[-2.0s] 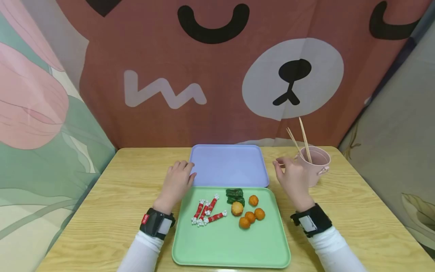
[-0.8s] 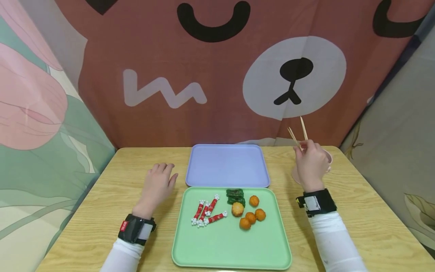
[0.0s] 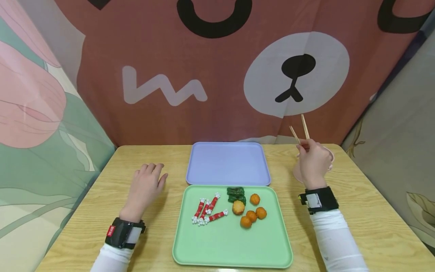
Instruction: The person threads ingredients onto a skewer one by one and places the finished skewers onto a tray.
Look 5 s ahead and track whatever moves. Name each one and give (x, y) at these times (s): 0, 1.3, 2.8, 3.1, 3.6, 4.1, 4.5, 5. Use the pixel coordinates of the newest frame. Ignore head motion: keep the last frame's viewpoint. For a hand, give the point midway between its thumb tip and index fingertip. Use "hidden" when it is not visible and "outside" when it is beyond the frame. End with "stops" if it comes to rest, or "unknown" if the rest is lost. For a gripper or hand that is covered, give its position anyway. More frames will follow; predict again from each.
thin bamboo skewer: hidden hidden (309, 132) (294, 138) (266, 153) (256, 152) (254, 154) (246, 150)
left hand: (166, 171) (177, 165) (216, 139) (226, 141) (243, 149) (255, 160) (251, 164) (252, 155)
right hand: (304, 143) (307, 137) (312, 130) (300, 133) (281, 139) (268, 143) (266, 144) (264, 145)

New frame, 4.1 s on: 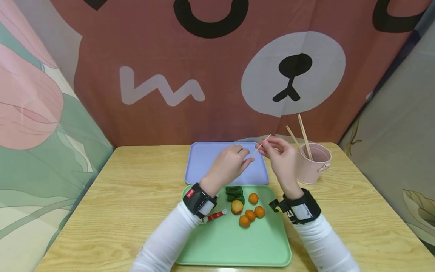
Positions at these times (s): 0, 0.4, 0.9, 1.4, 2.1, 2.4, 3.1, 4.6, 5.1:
thin bamboo skewer: (254, 151) (252, 153) (244, 149) (237, 150) (236, 152) (241, 148) (263, 148) (267, 147) (262, 146)
orange fried ball: (254, 199) (254, 199) (254, 199) (254, 199) (254, 199) (254, 199) (254, 199) (251, 181) (241, 167)
left hand: (253, 159) (249, 163) (249, 154) (244, 151) (244, 154) (244, 159) (257, 186) (253, 182) (245, 169)
right hand: (265, 142) (263, 143) (261, 144) (259, 162) (257, 177) (263, 174) (285, 172) stops

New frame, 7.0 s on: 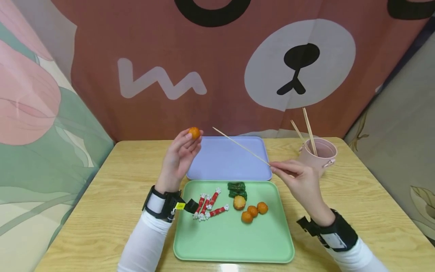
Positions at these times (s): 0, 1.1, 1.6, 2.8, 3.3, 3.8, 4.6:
thin bamboo skewer: (242, 147) (234, 154) stops
orange fried ball: (194, 133) (195, 133) (198, 135) (202, 138) (203, 139) (203, 140) (222, 149)
left hand: (192, 131) (194, 131) (197, 133) (202, 137) (203, 138) (204, 140) (221, 150)
right hand: (275, 168) (271, 176) (271, 175) (270, 177) (271, 177) (270, 178) (266, 179)

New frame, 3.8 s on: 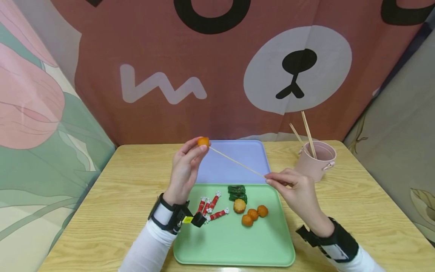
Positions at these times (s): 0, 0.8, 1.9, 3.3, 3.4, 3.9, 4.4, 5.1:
thin bamboo skewer: (235, 161) (233, 160) (231, 159) (227, 157) (226, 157) (243, 153) (258, 155) (271, 160)
orange fried ball: (203, 143) (221, 151) (224, 154) (242, 168) (242, 168) (258, 165) (273, 167) (285, 172)
left hand: (204, 143) (221, 152) (224, 155) (243, 168) (244, 168) (249, 177) (250, 205) (250, 224)
right hand: (269, 180) (265, 181) (263, 180) (257, 179) (258, 178) (272, 176) (288, 179) (301, 183)

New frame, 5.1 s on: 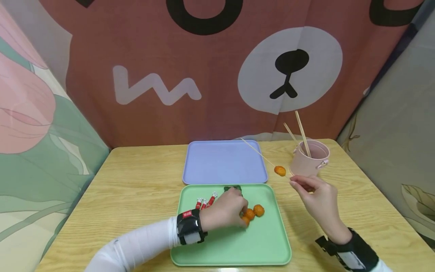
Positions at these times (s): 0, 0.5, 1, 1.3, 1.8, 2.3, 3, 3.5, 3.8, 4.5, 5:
thin bamboo skewer: (266, 159) (268, 159) (264, 157) (261, 155) (257, 153) (253, 152) (245, 152) (237, 154) stops
orange fried ball: (280, 171) (282, 171) (278, 169) (274, 167) (270, 164) (267, 163) (262, 162) (255, 163) stops
orange fried ball: (245, 221) (244, 221) (243, 213) (238, 204) (230, 186) (224, 177) (205, 154) (195, 142) (193, 135) (198, 133) (200, 135)
left hand: (246, 223) (245, 225) (245, 216) (241, 207) (233, 188) (227, 177) (206, 154) (196, 139) (194, 131) (197, 132) (200, 133)
right hand: (295, 182) (297, 182) (292, 179) (288, 178) (285, 176) (281, 174) (277, 172) (271, 172) stops

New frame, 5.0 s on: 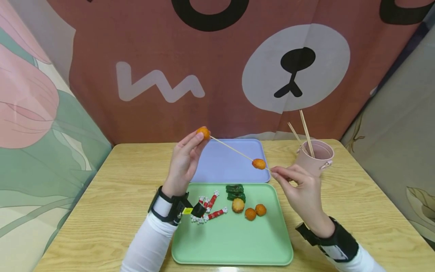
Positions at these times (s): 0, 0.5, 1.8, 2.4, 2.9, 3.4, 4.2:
thin bamboo skewer: (239, 153) (240, 153) (236, 155) (233, 154) (231, 152) (230, 151) (244, 151)
orange fried ball: (259, 164) (259, 165) (254, 166) (251, 164) (249, 163) (249, 164) (262, 164)
orange fried ball: (203, 134) (205, 136) (232, 153) (238, 157) (238, 156) (238, 157) (251, 156)
left hand: (203, 131) (206, 134) (233, 153) (240, 157) (240, 157) (240, 157) (251, 177)
right hand: (275, 173) (276, 175) (270, 177) (267, 176) (264, 174) (262, 174) (276, 173)

